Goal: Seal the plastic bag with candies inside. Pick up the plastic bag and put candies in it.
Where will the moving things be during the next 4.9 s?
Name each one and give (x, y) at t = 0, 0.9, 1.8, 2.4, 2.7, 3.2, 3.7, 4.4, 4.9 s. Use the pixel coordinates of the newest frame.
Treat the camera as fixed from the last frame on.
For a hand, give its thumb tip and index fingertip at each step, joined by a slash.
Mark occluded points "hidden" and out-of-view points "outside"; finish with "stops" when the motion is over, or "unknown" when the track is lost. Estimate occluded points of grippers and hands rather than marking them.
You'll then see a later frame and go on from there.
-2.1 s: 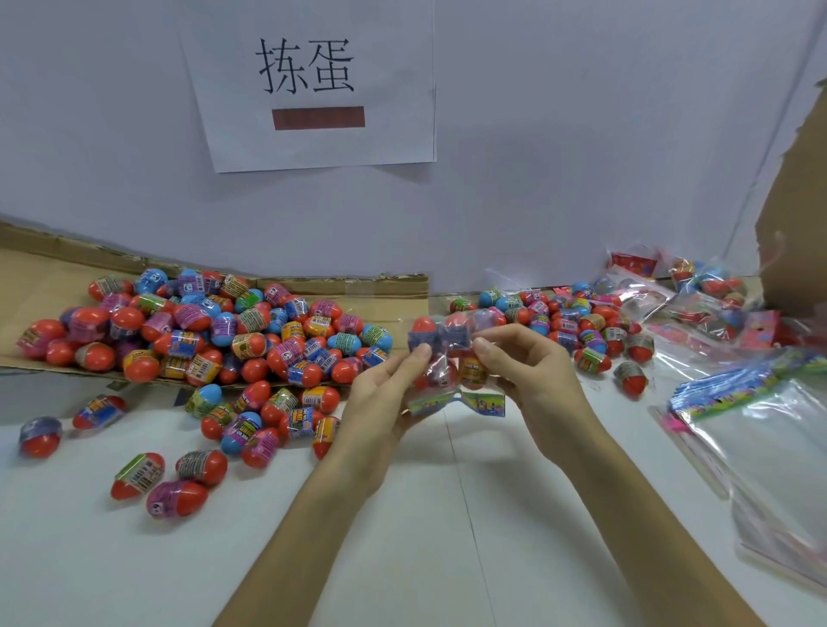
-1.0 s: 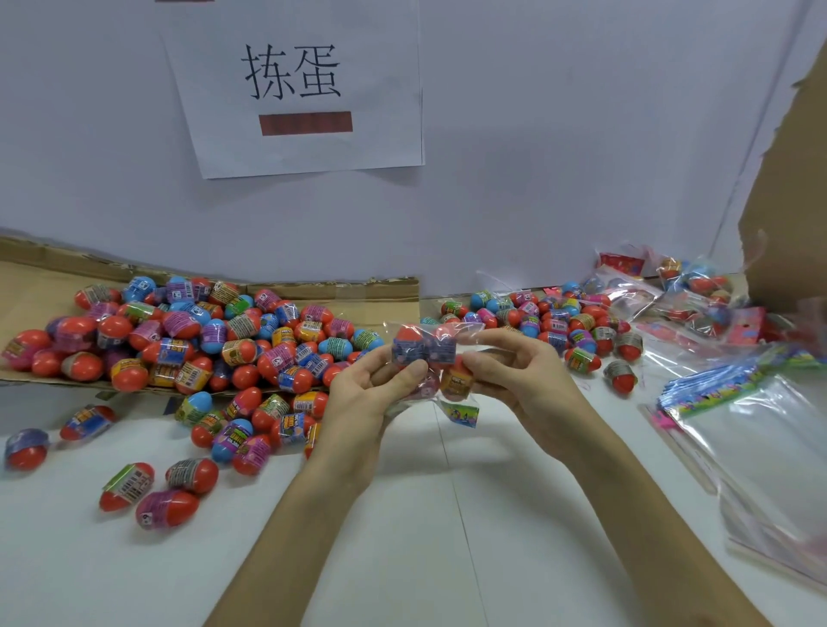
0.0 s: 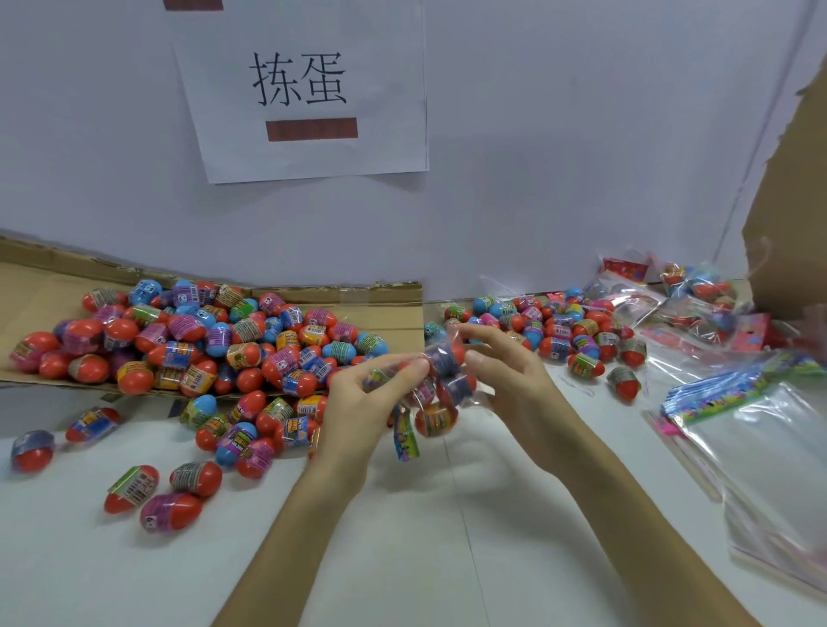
clear bag filled with candy eggs: (430, 388) (577, 228) hidden hidden hidden hidden hidden hidden hidden
clear plastic bag with colorful header: hidden hidden hidden hidden (780, 459) (751, 454) (731, 444) (720, 431) (470, 355)
left hand: (420, 359)/(426, 350) (347, 334)/(379, 340) (415, 378)/(432, 392) (421, 380)/(437, 396) (426, 384)/(440, 399) (431, 388)/(446, 402) (429, 388)/(445, 402) (431, 389)/(445, 403) (436, 354)/(460, 366)
right hand: (453, 354)/(445, 335) (599, 275)/(585, 265) (527, 342)/(514, 336) (667, 361)/(665, 354) (787, 447)/outside (763, 466)/(798, 427) (669, 464)/(683, 455) (681, 426)/(695, 444) (490, 312)/(462, 326)

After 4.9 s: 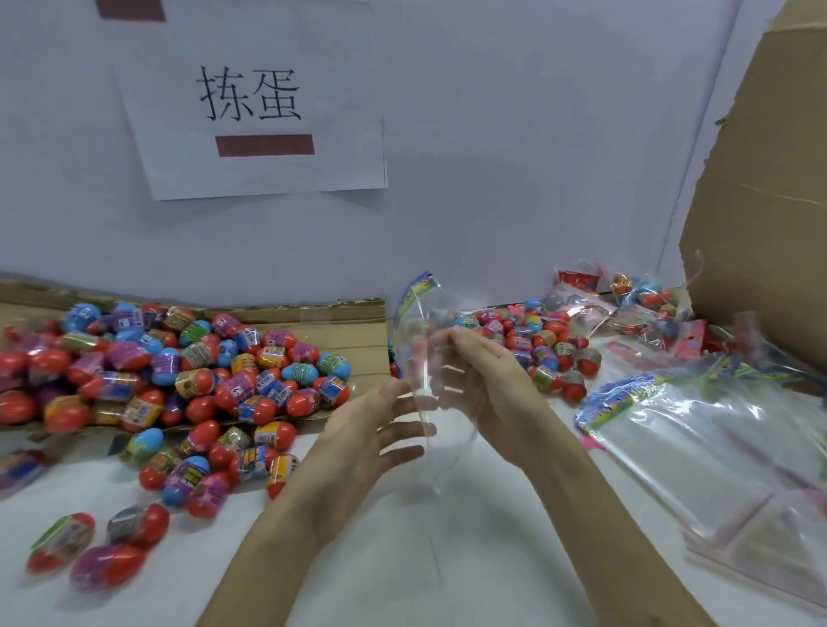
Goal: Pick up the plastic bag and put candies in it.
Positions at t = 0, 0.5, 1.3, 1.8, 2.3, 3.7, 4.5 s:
clear plastic bag with colorful header: (433, 375) (367, 377) (383, 393) (387, 396) (385, 401) (332, 404) (307, 392)
red candy egg with tan label: (478, 357) (478, 357) (478, 357) (478, 357) (478, 357) (478, 357) (416, 352)
left hand: (399, 375)/(424, 385) (352, 374)/(356, 390) (354, 377)/(368, 395) (357, 376)/(374, 389) (360, 376)/(376, 389) (338, 376)/(358, 360) (303, 362)/(318, 341)
right hand: (451, 330)/(424, 345) (400, 399)/(397, 404) (401, 408)/(409, 343) (420, 394)/(401, 362) (413, 393)/(398, 368) (418, 422)/(379, 369) (414, 344)/(413, 318)

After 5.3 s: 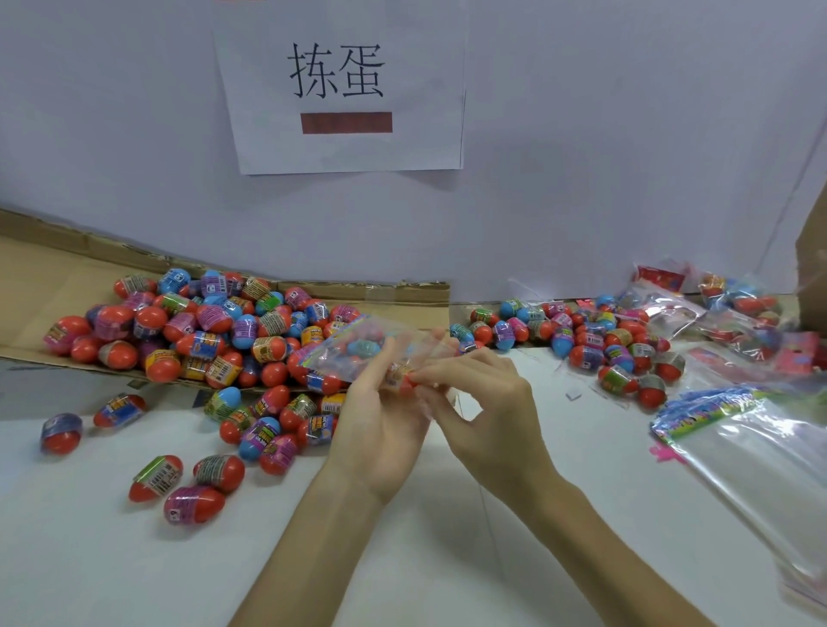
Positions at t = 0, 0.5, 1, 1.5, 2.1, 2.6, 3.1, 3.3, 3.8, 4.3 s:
red candy egg with tan label: (399, 378) (356, 359) (345, 363) (343, 362) (348, 364) (361, 367) (354, 370) (355, 370) (363, 368) (355, 368)
blue candy egg with green label: (461, 335) (461, 335) (461, 335) (475, 362) (447, 383) (413, 389) (404, 378) (401, 379) (398, 354) (380, 348)
red candy egg with blue label: (468, 353) (468, 353) (468, 353) (481, 371) (498, 395) (470, 411) (473, 421) (477, 419) (475, 425) (476, 382)
left hand: (397, 337)/(435, 337) (385, 338)/(422, 338) (386, 339)/(410, 334) (385, 340)/(409, 335) (377, 335)/(404, 329) (391, 345)/(444, 348) (383, 346)/(417, 345) (385, 347)/(424, 347) (396, 348)/(448, 352) (390, 342)/(410, 339)
right hand: (421, 386)/(411, 369) (435, 399)/(382, 372) (465, 367)/(477, 303) (464, 366)/(463, 352) (446, 391)/(444, 364) (432, 404)/(420, 365) (445, 410)/(411, 396) (448, 409)/(415, 388) (446, 414)/(407, 359) (443, 386)/(474, 366)

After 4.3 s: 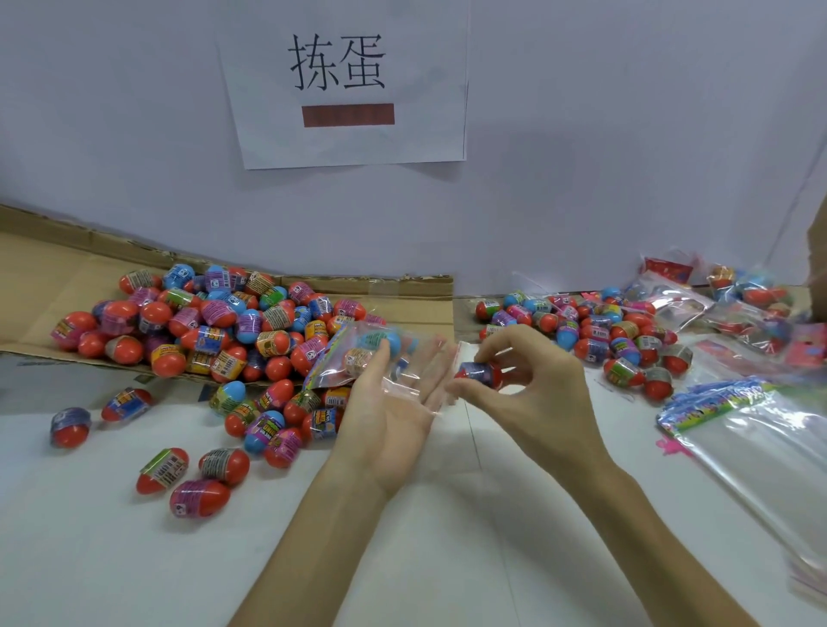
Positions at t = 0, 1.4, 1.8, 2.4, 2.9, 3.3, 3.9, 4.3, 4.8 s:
clear plastic bag with colorful header: (381, 362) (391, 361) (388, 359) (383, 362) (383, 367) (386, 359) (409, 363) (413, 364) (407, 358)
red candy egg with tan label: (358, 362) (366, 363) (360, 362) (353, 365) (351, 367) (362, 360) (379, 364) (382, 368) (373, 367)
blue candy egg with green label: (382, 341) (394, 342) (390, 341) (383, 341) (372, 344) (382, 338) (402, 339) stops
red candy egg with blue label: (479, 375) (451, 363) (447, 365) (443, 396) (477, 356) (458, 368) (439, 357) (442, 360) (434, 379)
left hand: (393, 336)/(413, 333) (392, 339)/(448, 349) (384, 338)/(440, 343) (373, 336)/(433, 337) (382, 338)/(416, 335) (392, 334)/(447, 340) (407, 342)/(468, 351) (419, 340)/(464, 342) (438, 348)/(472, 342)
right hand: (446, 379)/(477, 359) (458, 373)/(458, 357) (455, 374)/(459, 357) (448, 376)/(440, 369) (468, 367)/(473, 338) (459, 378)/(472, 358) (456, 368)/(451, 345) (453, 359)/(448, 345) (444, 373)/(419, 355)

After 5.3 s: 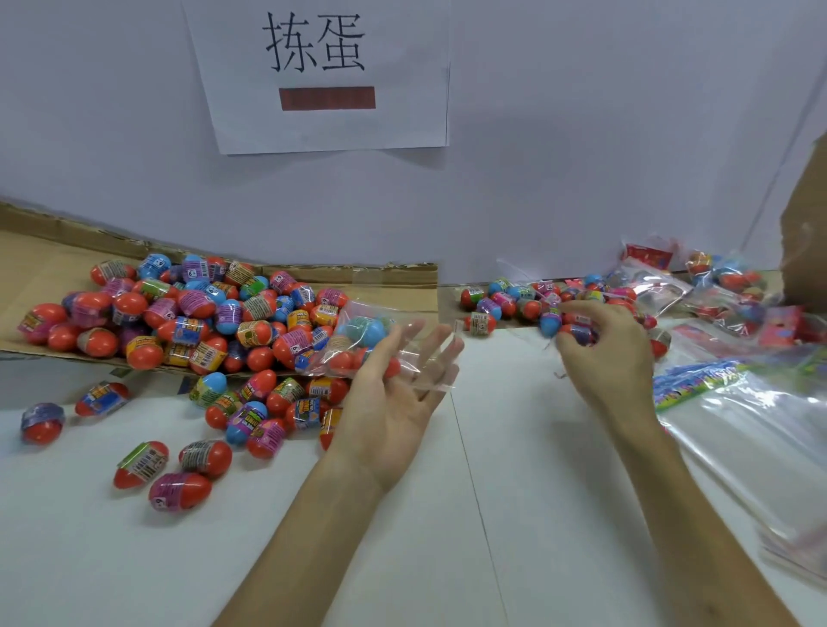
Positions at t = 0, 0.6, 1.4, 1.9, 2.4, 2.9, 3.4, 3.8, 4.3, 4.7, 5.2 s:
clear plastic bag with colorful header: (381, 349) (383, 347) (396, 355) (424, 363) (383, 346) (457, 308) (476, 369) (457, 342) (443, 338) (466, 371) (448, 375)
red candy egg with tan label: (341, 356) (340, 356) (362, 359) (383, 367) (344, 370) (438, 330) (494, 399) (473, 361) (459, 366) (484, 395) (466, 409)
blue candy egg with green label: (366, 331) (364, 331) (386, 334) (402, 340) (352, 334) (432, 298) (458, 393) (433, 363) (424, 358) (446, 407) (426, 408)
red candy egg with blue label: (384, 367) (383, 364) (402, 367) (418, 361) (372, 357) (474, 309) (490, 356) (467, 321) (455, 321) (476, 360) (461, 372)
red candy egg with green label: (548, 347) (483, 335) (439, 350) (448, 340) (391, 322) (473, 272) (466, 330) (434, 316) (421, 319) (443, 350) (422, 352)
left hand: (405, 329)/(426, 323) (399, 324)/(424, 322) (429, 335)/(463, 341) (457, 359)/(490, 353) (400, 326)/(424, 313) (376, 307)/(423, 306) (472, 351)/(461, 336) (447, 355)/(441, 332) (442, 357)/(436, 333) (474, 354)/(465, 334) (437, 341)/(442, 342)
right hand: (561, 329)/(556, 304) (482, 338)/(483, 308) (444, 368)/(452, 338) (453, 362)/(463, 325) (439, 334)/(445, 383) (520, 311)/(521, 322) (515, 307)/(509, 321) (481, 339)/(481, 319) (457, 341)/(461, 333) (471, 333)/(468, 334) (456, 332)/(460, 330)

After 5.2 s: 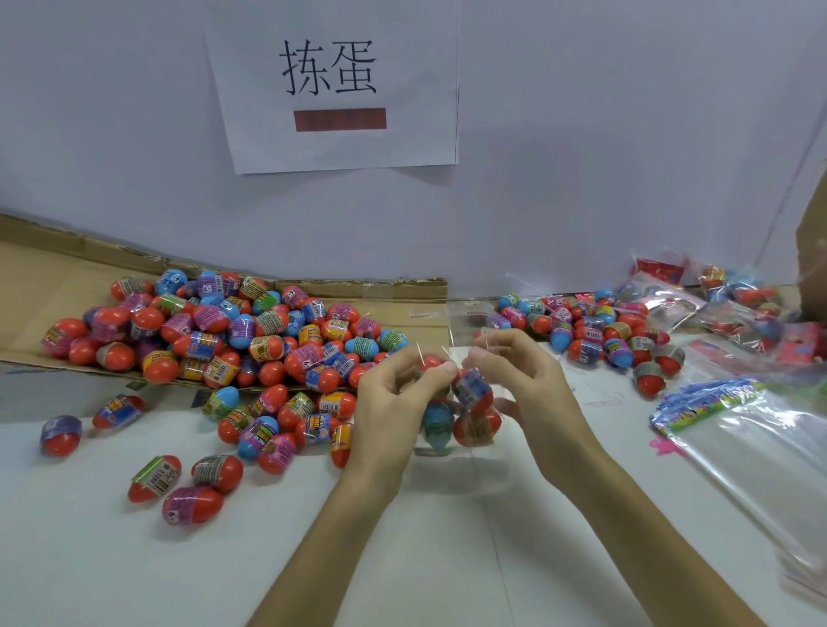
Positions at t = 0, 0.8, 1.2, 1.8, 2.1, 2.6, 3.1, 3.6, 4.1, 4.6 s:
clear plastic bag with colorful header: (459, 392) (447, 414) (442, 403) (427, 399) (392, 371) (397, 377) (411, 384) (414, 385) (451, 423) (448, 416)
red candy egg with tan label: (477, 427) (466, 446) (465, 428) (456, 423) (426, 392) (424, 407) (434, 416) (440, 416) (468, 447) (456, 444)
blue candy egg with green label: (437, 425) (426, 441) (426, 431) (416, 429) (390, 408) (382, 416) (394, 422) (399, 423) (436, 449) (429, 443)
red candy egg with blue label: (472, 389) (463, 408) (458, 393) (442, 390) (403, 360) (407, 374) (424, 382) (429, 383) (460, 411) (463, 406)
red candy egg with green label: (433, 370) (423, 395) (416, 386) (400, 384) (366, 369) (366, 372) (384, 378) (387, 377) (435, 398) (426, 393)
left hand: (447, 358)/(453, 359) (412, 341)/(444, 353) (406, 339)/(431, 339) (388, 339)/(407, 338) (342, 325)/(373, 325) (350, 324)/(379, 328) (368, 332)/(384, 332) (371, 331)/(389, 329) (427, 350)/(445, 345) (417, 344)/(436, 338)
right hand: (467, 349)/(471, 346) (463, 363)/(456, 362) (475, 349)/(466, 352) (458, 361)/(458, 371) (440, 386)/(442, 398) (442, 425)/(460, 441) (445, 387)/(446, 396) (459, 385)/(458, 396) (457, 366)/(447, 350) (422, 397)/(427, 368)

